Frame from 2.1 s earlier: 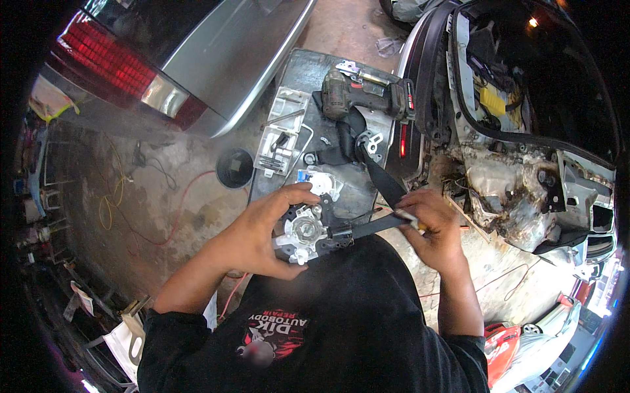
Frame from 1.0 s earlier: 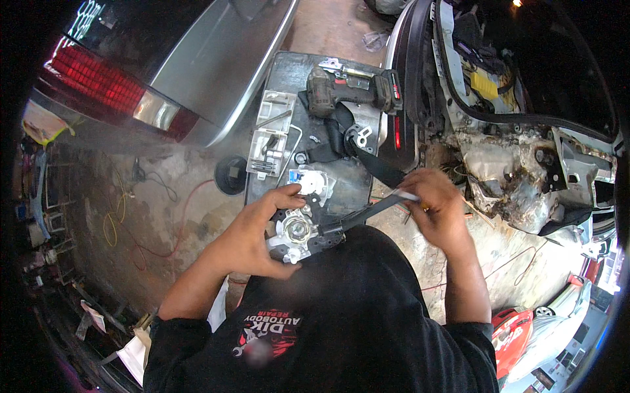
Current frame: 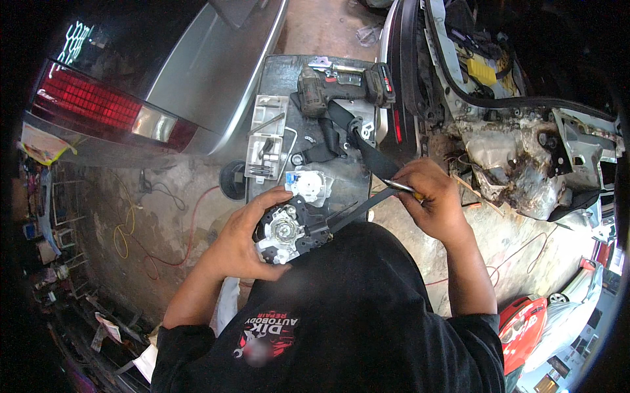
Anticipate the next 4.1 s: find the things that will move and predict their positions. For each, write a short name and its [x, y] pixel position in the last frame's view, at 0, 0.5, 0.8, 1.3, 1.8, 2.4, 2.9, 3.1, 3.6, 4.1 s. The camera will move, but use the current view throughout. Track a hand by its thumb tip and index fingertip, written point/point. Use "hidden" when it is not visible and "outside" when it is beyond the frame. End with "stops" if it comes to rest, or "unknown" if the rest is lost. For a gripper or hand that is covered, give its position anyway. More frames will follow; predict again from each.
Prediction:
seat belt retractor mechanism: [289, 231] [288, 231] [290, 231] [293, 232] [294, 231] [297, 229] [299, 230] [298, 229] [299, 227] [295, 219]
yellow-handled screwdriver: [413, 194] [432, 176] [437, 173] [438, 172] [437, 171] [421, 183] [408, 193] [395, 201] [391, 205] [386, 200]
left hand: [282, 267]/[285, 195] [281, 269]/[287, 200] [283, 269]/[289, 200] [285, 269]/[290, 201] [289, 265]/[290, 192] [293, 266]/[296, 191] [294, 267]/[296, 189] [293, 263]/[296, 190] [293, 264]/[295, 189] [291, 256]/[289, 174]
right hand: [401, 194]/[401, 183] [421, 181]/[421, 170] [425, 178]/[424, 168] [426, 177]/[425, 166] [426, 178]/[427, 167] [409, 188]/[410, 178] [396, 200]/[400, 190] [389, 207]/[390, 198] [385, 210]/[388, 199] [385, 205]/[384, 194]

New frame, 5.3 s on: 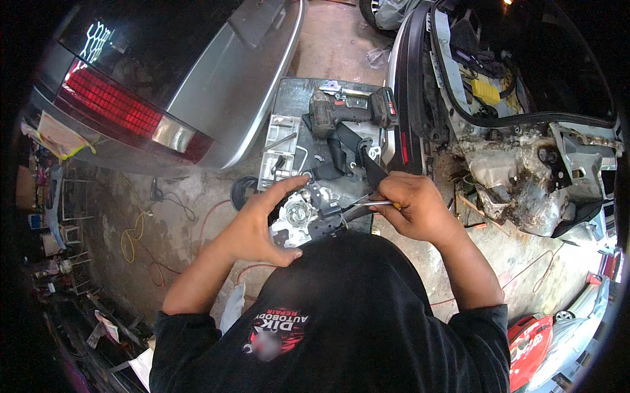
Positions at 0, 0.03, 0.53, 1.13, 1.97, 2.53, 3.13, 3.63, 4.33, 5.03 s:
seat belt retractor mechanism: [303, 214] [303, 215] [304, 229] [307, 236] [310, 236] [311, 236] [316, 260] [309, 259] [310, 252] [318, 250]
black seat belt strap: [375, 173] [375, 173] [372, 181] [372, 185] [372, 183] [368, 185] [338, 178] stops
yellow-handled screwdriver: [387, 203] [387, 203] [393, 212] [393, 220] [411, 208] [399, 221] [359, 177] [307, 154] [365, 187] [383, 193]
small white plastic lever: hidden hidden hidden hidden hidden hidden hidden hidden [337, 211] [354, 219]
left hand: [294, 255]/[302, 179] [295, 256]/[303, 180] [297, 268]/[304, 192] [298, 274]/[306, 203] [304, 273]/[307, 210] [304, 274]/[312, 205] [304, 292]/[316, 234] [297, 292]/[305, 229] [300, 288]/[309, 220] [307, 283]/[317, 218]
right hand: [377, 209]/[388, 199] [376, 210]/[387, 200] [380, 218]/[394, 210] [382, 226]/[391, 216] [396, 212]/[403, 207] [389, 226]/[392, 217] [354, 191]/[357, 176] [324, 158]/[322, 152] [342, 214]/[333, 204] [358, 223]/[364, 218]

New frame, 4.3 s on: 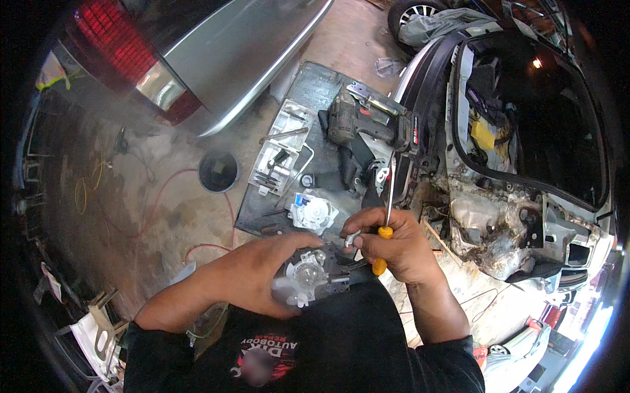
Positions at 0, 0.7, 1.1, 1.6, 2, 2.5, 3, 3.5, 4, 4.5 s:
seat belt retractor mechanism: [311, 276] [321, 276] stops
yellow-handled screwdriver: [387, 221] [412, 237] [423, 239] [407, 247] [376, 269] [392, 263] [382, 266] [383, 260] [376, 271] [383, 263]
small white plastic lever: [350, 239] [375, 256] [394, 259] [369, 252] [363, 254] [356, 257] [351, 260] [357, 262] [348, 267] [350, 263]
left hand: [291, 312]/[317, 242] [302, 308]/[327, 241] [307, 310]/[331, 244] [310, 307]/[335, 242] [307, 311]/[333, 244] [305, 312]/[332, 245] [307, 311]/[333, 244] [307, 311]/[339, 250] [306, 311]/[331, 251] [309, 308]/[332, 247]
right hand: [355, 243]/[348, 230] [377, 260]/[386, 258] [399, 265]/[405, 261] [370, 264]/[373, 243] [357, 271]/[351, 250] [361, 268]/[357, 250] [359, 272]/[351, 249] [359, 273]/[365, 257] [363, 277]/[357, 262] [364, 270]/[357, 255]

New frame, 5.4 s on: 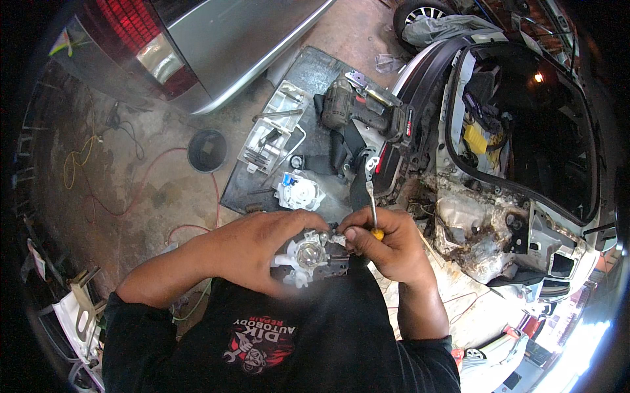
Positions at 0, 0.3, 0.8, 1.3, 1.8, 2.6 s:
seat belt retractor mechanism: [311, 256] [311, 253] [305, 267] [298, 280] [291, 279] [291, 260]
yellow-handled screwdriver: [375, 224] [385, 219] [350, 205] [324, 194] [305, 186] [357, 265]
white plastic cover with blue insert: [299, 192] [299, 192] [299, 192] [299, 192] [296, 193] [324, 270]
left hand: [289, 291]/[319, 229] [290, 290]/[319, 223] [285, 295]/[315, 236] [280, 307]/[306, 253] [274, 311]/[298, 250] [280, 298]/[313, 232]
right hand: [346, 232]/[344, 232] [356, 233]/[355, 226] [431, 375]/[402, 376] [442, 341]/[412, 350] [305, 218]/[312, 169] [372, 278]/[329, 234]

